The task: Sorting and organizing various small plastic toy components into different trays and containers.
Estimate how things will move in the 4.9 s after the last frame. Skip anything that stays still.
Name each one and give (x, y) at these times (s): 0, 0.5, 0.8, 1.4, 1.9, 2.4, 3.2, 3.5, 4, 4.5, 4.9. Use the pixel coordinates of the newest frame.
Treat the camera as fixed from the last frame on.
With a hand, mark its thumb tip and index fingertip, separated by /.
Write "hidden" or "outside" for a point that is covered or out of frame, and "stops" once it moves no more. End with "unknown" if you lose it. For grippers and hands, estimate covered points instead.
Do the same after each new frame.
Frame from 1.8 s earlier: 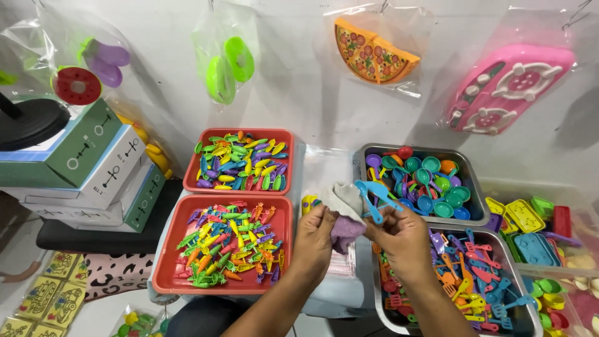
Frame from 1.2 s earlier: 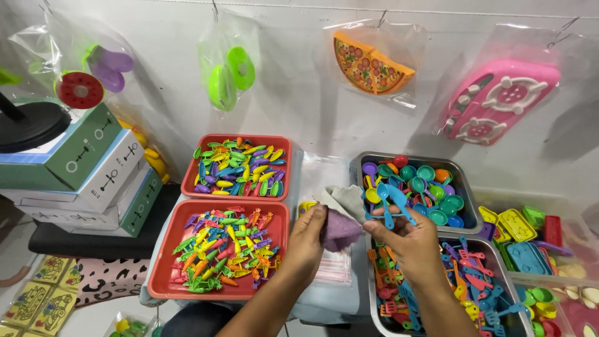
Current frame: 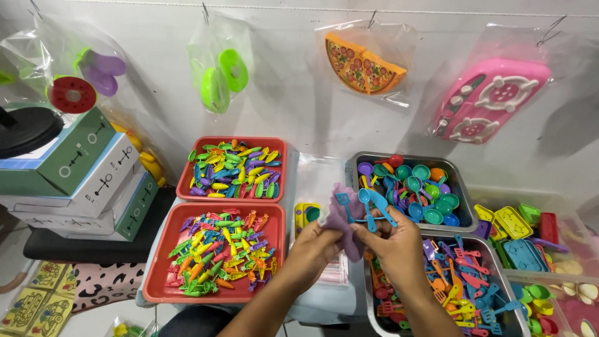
purple and grey cloth: (343, 221) (348, 229) (349, 244) (360, 248) (346, 236) (352, 239) (268, 188) (301, 207) (337, 233) (349, 244) (349, 251)
bunch of blue toy utensils: (368, 206) (370, 210) (373, 227) (377, 216) (380, 209) (373, 230) (340, 237) (338, 223) stops
left hand: (338, 229)/(347, 224) (344, 231)/(353, 223) (349, 233)/(357, 225) (357, 241)/(360, 239) (340, 226)/(346, 224) (353, 236)/(352, 235) (265, 175)/(269, 175) (305, 201)/(304, 201) (327, 224)/(328, 209) (341, 227)/(338, 221) (352, 239)/(347, 232)
right hand: (355, 231)/(360, 216) (356, 237)/(363, 220) (381, 218)/(389, 201) (381, 221)/(380, 217) (396, 214)/(392, 203) (375, 230)/(369, 216) (344, 227)/(341, 222) (332, 207)/(337, 177) (356, 223)/(347, 218) (358, 227)/(349, 219) (356, 235)/(347, 224)

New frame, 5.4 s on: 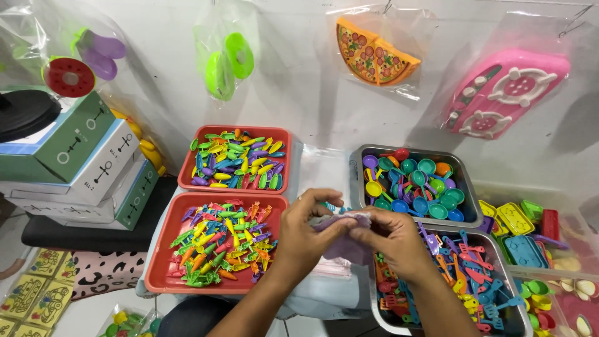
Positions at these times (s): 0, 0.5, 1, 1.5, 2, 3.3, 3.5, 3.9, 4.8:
purple and grey cloth: (344, 236) (361, 225) (360, 247) (392, 204) (390, 211) (346, 218) (349, 238) (346, 230) (349, 232)
left hand: (351, 225)/(339, 195) (346, 225)/(344, 199) (330, 247)/(335, 238) (224, 152)/(230, 141) (225, 143)/(229, 142) (340, 220)/(341, 212) (334, 222)/(339, 215) (345, 225)/(343, 223) (344, 224)/(345, 205)
right hand: (353, 236)/(346, 224) (371, 215)/(376, 203) (384, 243)/(377, 234) (410, 201)/(402, 196) (405, 208)/(396, 201) (354, 227)/(348, 215) (353, 221)/(347, 226) (346, 233)/(348, 222) (353, 234)/(351, 222)

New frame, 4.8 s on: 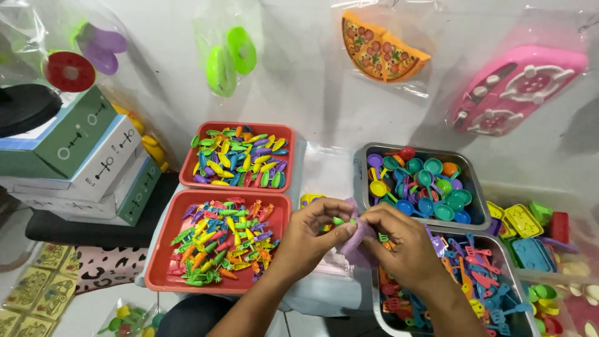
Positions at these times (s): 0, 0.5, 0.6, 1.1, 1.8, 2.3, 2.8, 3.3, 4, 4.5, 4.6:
purple and grey cloth: (357, 240) (368, 238) (363, 246) (385, 212) (359, 246) (360, 243) (368, 235) (371, 234) (390, 212) (404, 208) (404, 206)
pair of green toy corn cobs: (339, 222) (342, 214) (343, 213) (346, 205) (364, 216) (355, 209) (355, 213) (355, 212) (332, 188) (331, 206) (330, 208)
left hand: (352, 231)/(352, 211) (354, 235)/(360, 234) (349, 236)/(364, 226) (338, 215)/(341, 196) (352, 227)/(348, 215) (350, 227)/(348, 223) (353, 234)/(357, 228) (360, 236)/(360, 227) (332, 210)/(328, 201) (324, 217)/(321, 207) (323, 211)/(321, 197)
right hand: (360, 241)/(359, 229) (367, 229)/(366, 231) (362, 242)/(367, 232) (405, 203)/(395, 196) (364, 239)/(359, 223) (360, 235)/(354, 226) (364, 231)/(363, 215) (374, 217)/(364, 227) (413, 194)/(396, 186) (418, 191)/(417, 189) (422, 191)/(418, 189)

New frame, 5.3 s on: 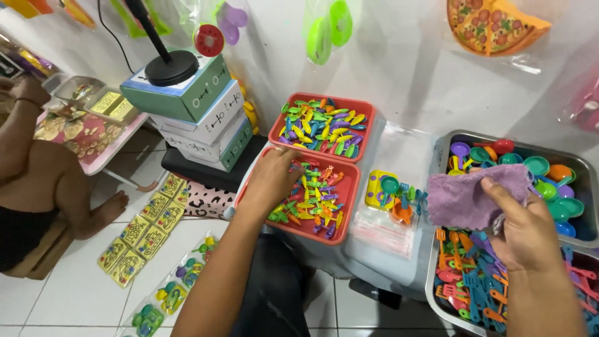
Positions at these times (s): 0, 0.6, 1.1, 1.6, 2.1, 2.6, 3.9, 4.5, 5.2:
purple and grey cloth: (475, 198) (473, 198) (472, 197) (452, 204) (415, 207) (416, 214) (426, 214) (436, 214) (428, 223)
pair of small green toy food pieces: hidden hidden (307, 159) (436, 192) (420, 195) (412, 206) (425, 195) (433, 189) (445, 204)
left hand: (300, 172)/(298, 157) (300, 181)/(304, 165) (304, 165)/(302, 154) (424, 196)/(432, 190) (407, 200)/(412, 193) (400, 200)/(405, 190) (411, 206)/(413, 197) (413, 206)/(414, 201) (413, 209)/(418, 197)
right hand: (492, 186)/(490, 181) (490, 187)/(488, 182) (491, 186)/(487, 182) (492, 196)/(452, 180) (429, 202)/(421, 190) (420, 202)/(415, 192) (431, 200)/(431, 197) (439, 205)/(432, 190) (433, 216)/(437, 204)

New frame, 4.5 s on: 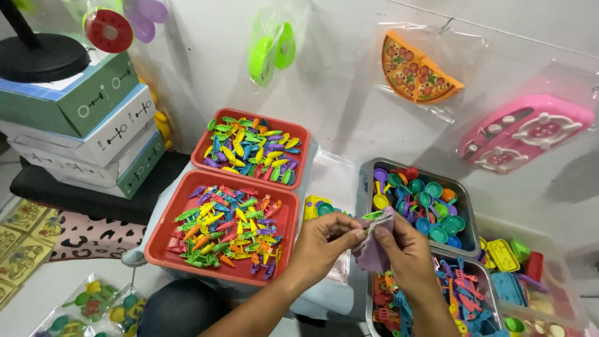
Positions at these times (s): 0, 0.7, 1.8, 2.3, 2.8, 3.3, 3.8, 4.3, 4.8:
purple and grey cloth: (376, 241) (372, 251) (410, 220) (421, 215) (411, 220) (381, 241) (378, 185) (362, 169) (362, 169)
pair of small green toy food pieces: (373, 216) (382, 230) hidden (342, 212) stops
yellow toy stove: (316, 207) (316, 207) (316, 207) (316, 207) (316, 207) (316, 207) (316, 207) (319, 201) (314, 187)
teal toy pan: (325, 210) (325, 210) (325, 210) (325, 210) (325, 210) (325, 210) (325, 210) (328, 206) (326, 190)
orange toy pot: (341, 239) (341, 239) (341, 239) (341, 239) (341, 239) (341, 239) (341, 239) (339, 232) (338, 208)
left hand: (361, 237)/(361, 231) (363, 240)/(365, 227) (337, 215)/(337, 215) (326, 254)/(313, 215) (271, 320)/(276, 261) (368, 247)/(357, 237) (314, 236)/(316, 214) (316, 233)/(310, 210) (317, 223)/(319, 213)
right hand: (379, 232)/(371, 218) (375, 243)/(379, 232) (438, 206)/(426, 200) (443, 216)/(436, 194) (432, 215)/(422, 199) (397, 229)/(389, 223) (401, 175)/(395, 172) (333, 249)/(328, 217) (332, 219)/(333, 197)

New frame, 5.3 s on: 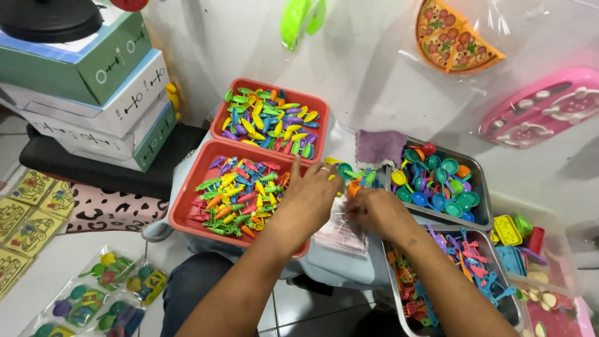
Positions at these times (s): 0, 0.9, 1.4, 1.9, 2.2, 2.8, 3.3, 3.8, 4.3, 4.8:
yellow toy stove: (332, 166) (332, 166) (332, 166) (332, 166) (332, 166) (332, 166) (332, 166) (332, 166) (342, 165) (405, 133)
clear plastic bag: (341, 220) (352, 204) (361, 180) (315, 162) (344, 179) (380, 190) (383, 186) (340, 131) (342, 183) (346, 186)
left hand: (326, 198)/(337, 187) (350, 197)/(348, 196) (340, 152)/(335, 142) (312, 141)/(309, 132) (341, 170)/(344, 163) (361, 171)/(375, 147) (383, 201)/(386, 195) (326, 144)/(334, 137) (326, 159)/(331, 156) (336, 163)/(341, 162)
right hand: (350, 219)/(350, 213) (352, 200)/(348, 192) (353, 194)/(354, 179) (377, 326)/(390, 276) (389, 286)/(400, 257) (378, 234)/(378, 224) (390, 221)/(392, 190) (369, 263)/(348, 225) (345, 185)/(338, 144) (410, 137)/(413, 111)

